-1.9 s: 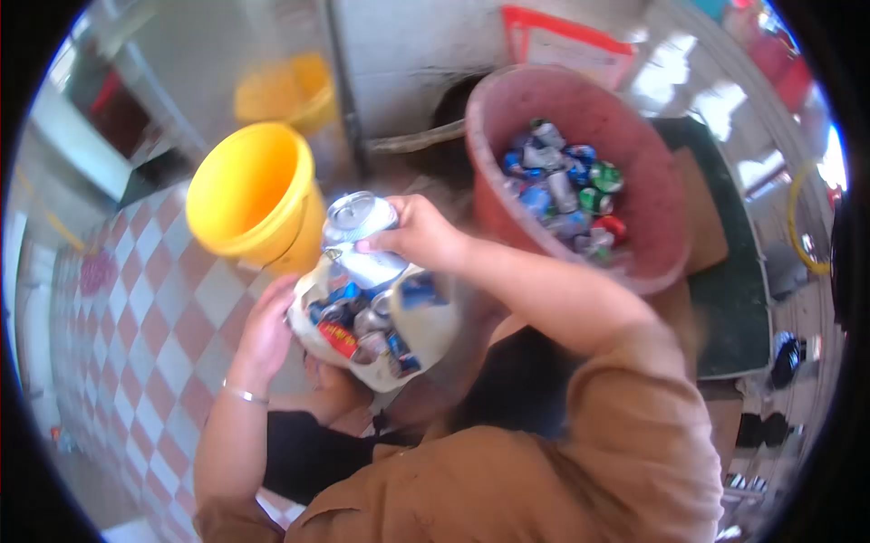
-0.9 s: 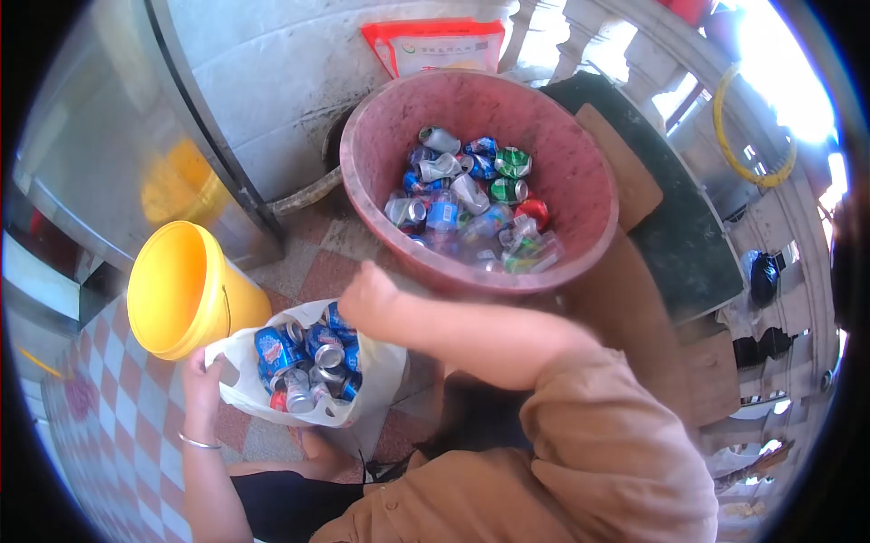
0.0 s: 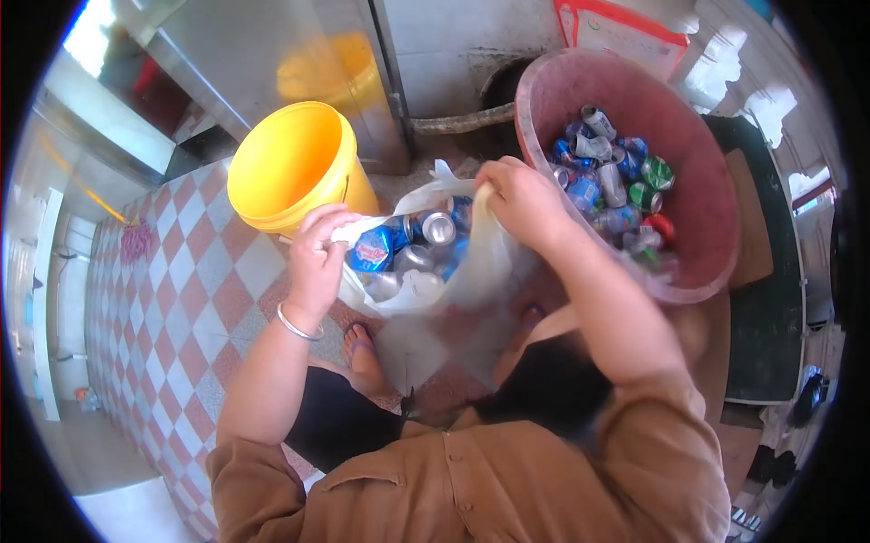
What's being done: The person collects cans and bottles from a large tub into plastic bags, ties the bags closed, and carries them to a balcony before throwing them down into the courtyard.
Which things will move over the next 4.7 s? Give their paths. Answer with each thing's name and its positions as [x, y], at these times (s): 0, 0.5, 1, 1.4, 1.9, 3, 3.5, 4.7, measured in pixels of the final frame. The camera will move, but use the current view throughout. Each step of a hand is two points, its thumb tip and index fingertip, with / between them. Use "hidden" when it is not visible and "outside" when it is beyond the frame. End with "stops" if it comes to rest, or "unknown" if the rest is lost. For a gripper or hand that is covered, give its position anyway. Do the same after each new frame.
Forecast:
white plastic bag of cans: [424, 255] [431, 317] [409, 309] [410, 318] [416, 314] [376, 295] [384, 323] [410, 337]
left hand: [342, 239]/[353, 221] [410, 279]/[449, 271] [394, 261]/[408, 257] [393, 278]/[402, 274] [406, 288]/[418, 277] [330, 308]/[324, 293] [362, 313]/[376, 299] [372, 291]/[397, 283]
right hand: [490, 195]/[483, 187] [399, 236]/[386, 226] [433, 319]/[425, 307] [428, 303]/[416, 291] [442, 310]/[431, 298] [414, 259]/[409, 249] [397, 326]/[414, 328] [382, 323]/[385, 324]

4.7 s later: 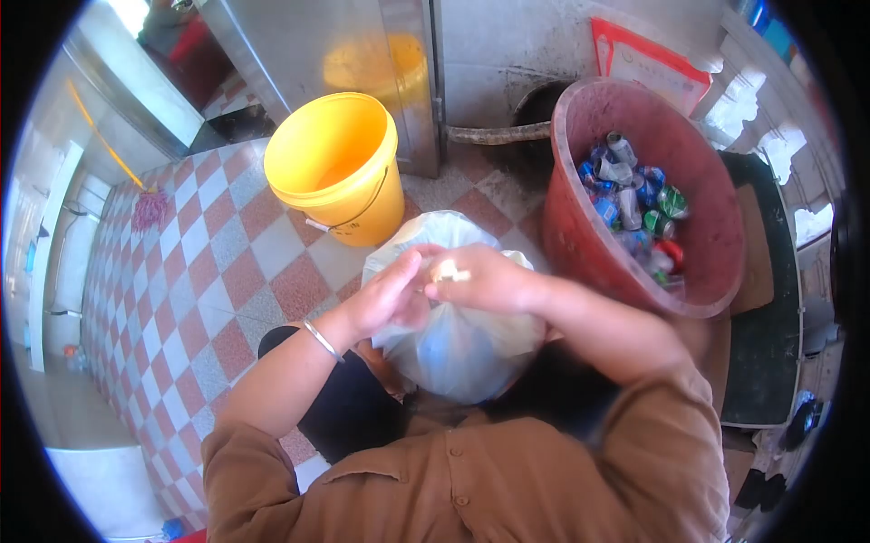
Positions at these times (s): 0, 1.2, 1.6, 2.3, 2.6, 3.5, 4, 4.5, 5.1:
white plastic bag of cans: [451, 310] [421, 296] [440, 304] [438, 283] [435, 300] [393, 286] [422, 295] [420, 288] [392, 284]
left hand: [421, 261]/[441, 260] [421, 307]/[422, 302] [410, 282]/[410, 270] [420, 278]/[417, 268] [419, 282]/[422, 293] [349, 274]/[345, 293] [360, 244]/[370, 256] [383, 250]/[388, 254] [324, 245]/[315, 244]
right hand: [430, 291]/[429, 295] [452, 294]/[436, 276] [427, 283]/[422, 273] [430, 275]/[434, 273] [432, 300]/[441, 299] [488, 263]/[484, 242] [491, 262]/[485, 248] [494, 281]/[490, 265] [634, 303]/[636, 292]

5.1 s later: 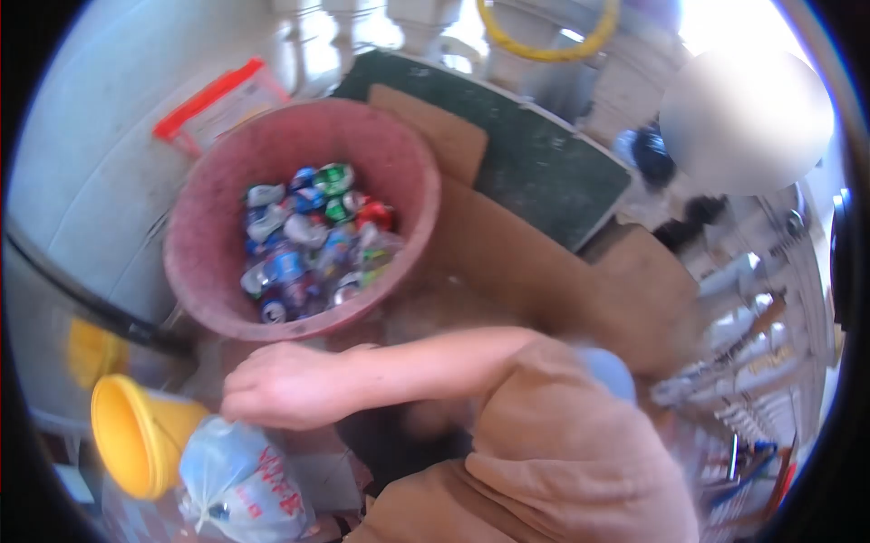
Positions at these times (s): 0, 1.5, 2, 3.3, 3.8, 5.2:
white plastic bag of cans: [242, 482] [248, 523] hidden hidden hidden hidden
clear plastic bag: hidden [624, 143] [651, 176] [271, 431] [204, 433] [174, 461]
black plastic bag: [652, 153] [652, 153] hidden [308, 427] [645, 148] [618, 223]
left hand: [187, 508]/[186, 511] outside outside [209, 459]/[224, 437] [170, 445]/[183, 424] [170, 477]/[148, 441]
right hand: [261, 420]/[251, 415] [628, 153]/[636, 142] [683, 176]/[679, 174] [333, 409]/[317, 361] [624, 157]/[653, 136] [204, 453]/[187, 455]

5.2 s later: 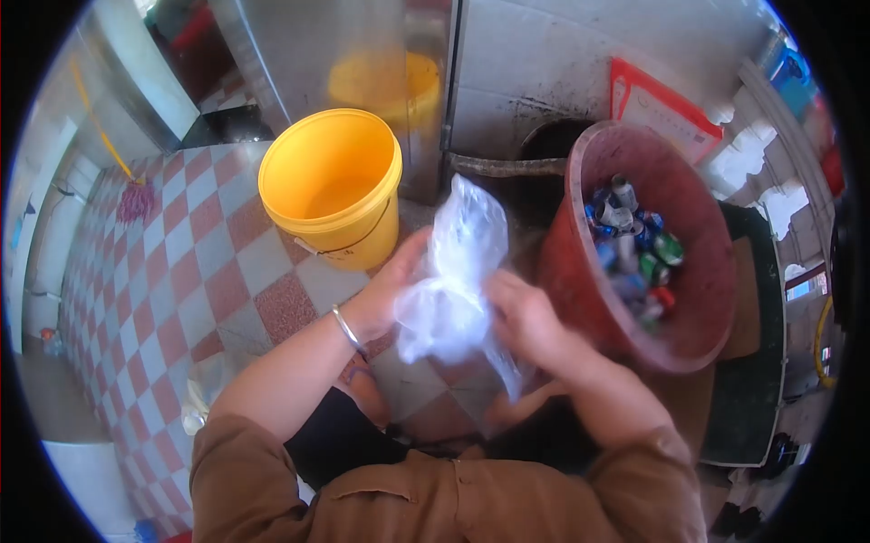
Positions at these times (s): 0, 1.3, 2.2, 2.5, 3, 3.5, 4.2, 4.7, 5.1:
clear plastic bag: [455, 278] [472, 281] [461, 262] [500, 291] [512, 308] [443, 293] [463, 268] [453, 325] [509, 293]
left hand: [443, 287]/[442, 230] [395, 239]/[361, 185] [321, 255]/[297, 220] [339, 254]/[286, 189] [403, 291]/[411, 290] [295, 274]/[328, 270] [314, 256]/[328, 248] [341, 263]/[355, 264] [293, 268]/[326, 256]
right hand: [492, 310]/[478, 294] [495, 364]/[488, 353] [580, 244]/[574, 241] [572, 250]/[552, 253] [603, 275]/[573, 251] [579, 236]/[565, 253] [625, 248]/[620, 222] [550, 258]/[543, 254] [648, 241]/[619, 231]

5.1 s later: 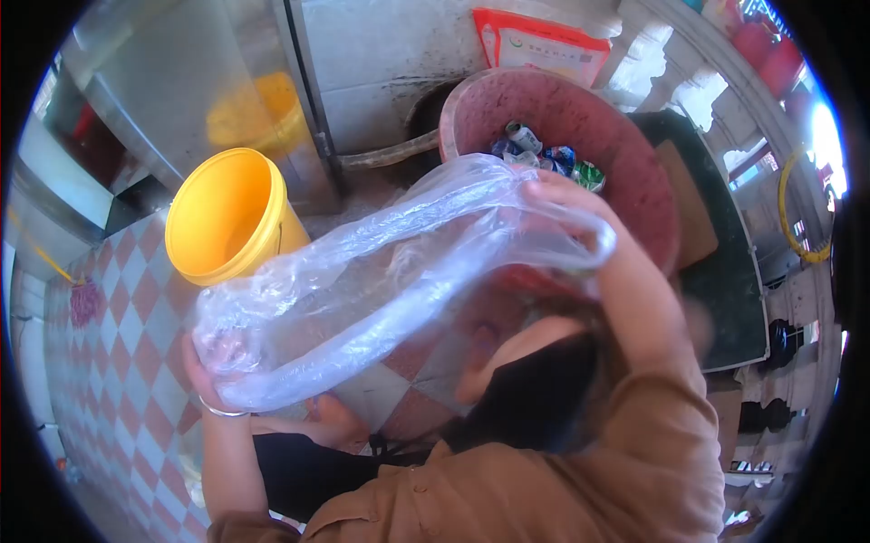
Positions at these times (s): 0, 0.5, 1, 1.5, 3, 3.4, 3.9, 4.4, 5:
clear plastic bag: [381, 285] [373, 281] [352, 261] [366, 296] [367, 278] [371, 299] [382, 294] [366, 316] [353, 319]
crushed silver can: [541, 195] [541, 195] [552, 176] [370, 278] [389, 281] [384, 297] [402, 285] [364, 312] [357, 327]
crushed green and silver can: hidden hidden [580, 254] [580, 254] [580, 254] [580, 254] hidden hidden [375, 258]
left hand: [191, 326]/[214, 305] [203, 312]/[235, 306] [236, 301]/[260, 281] [280, 299]/[300, 286] [311, 254]/[336, 250] [297, 286]/[322, 287] [300, 280]/[326, 283] [320, 314]/[325, 296] [311, 311]/[310, 287]
right hand: [529, 178]/[498, 178] [548, 210]/[551, 189] [558, 175]/[558, 168] [399, 298]/[374, 261] [439, 231]/[419, 179] [573, 238]/[567, 222] [578, 270]/[579, 258] [591, 245]/[599, 242] [392, 262]/[396, 249]

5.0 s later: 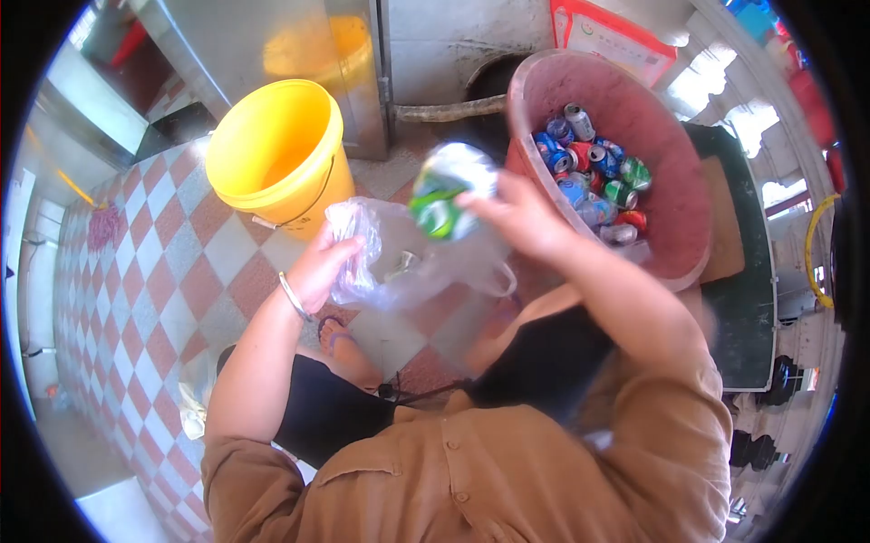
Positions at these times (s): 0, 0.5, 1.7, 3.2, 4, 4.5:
clear plastic bag: [401, 255] [415, 243] [460, 175] [490, 122] [532, 78] [494, 150]
crushed silver can: [404, 263] [429, 238] hidden hidden hidden hidden
crushed green and silver can: [449, 190] [405, 264] [481, 159] hidden hidden hidden
silver-bottomed drink can: [580, 253] [580, 253] [580, 253] [561, 172] [475, 98] hidden
left hand: [360, 240]/[361, 217] [354, 252]/[352, 226] [422, 159]/[427, 164] [450, 48]/[416, 103] outside/[465, 36] [486, 73]/[430, 116]
right hand: [460, 200]/[460, 191] [408, 292]/[396, 238] [558, 180]/[548, 165] [552, 164]/[555, 176] [488, 135]/[481, 121] [584, 221]/[589, 224]

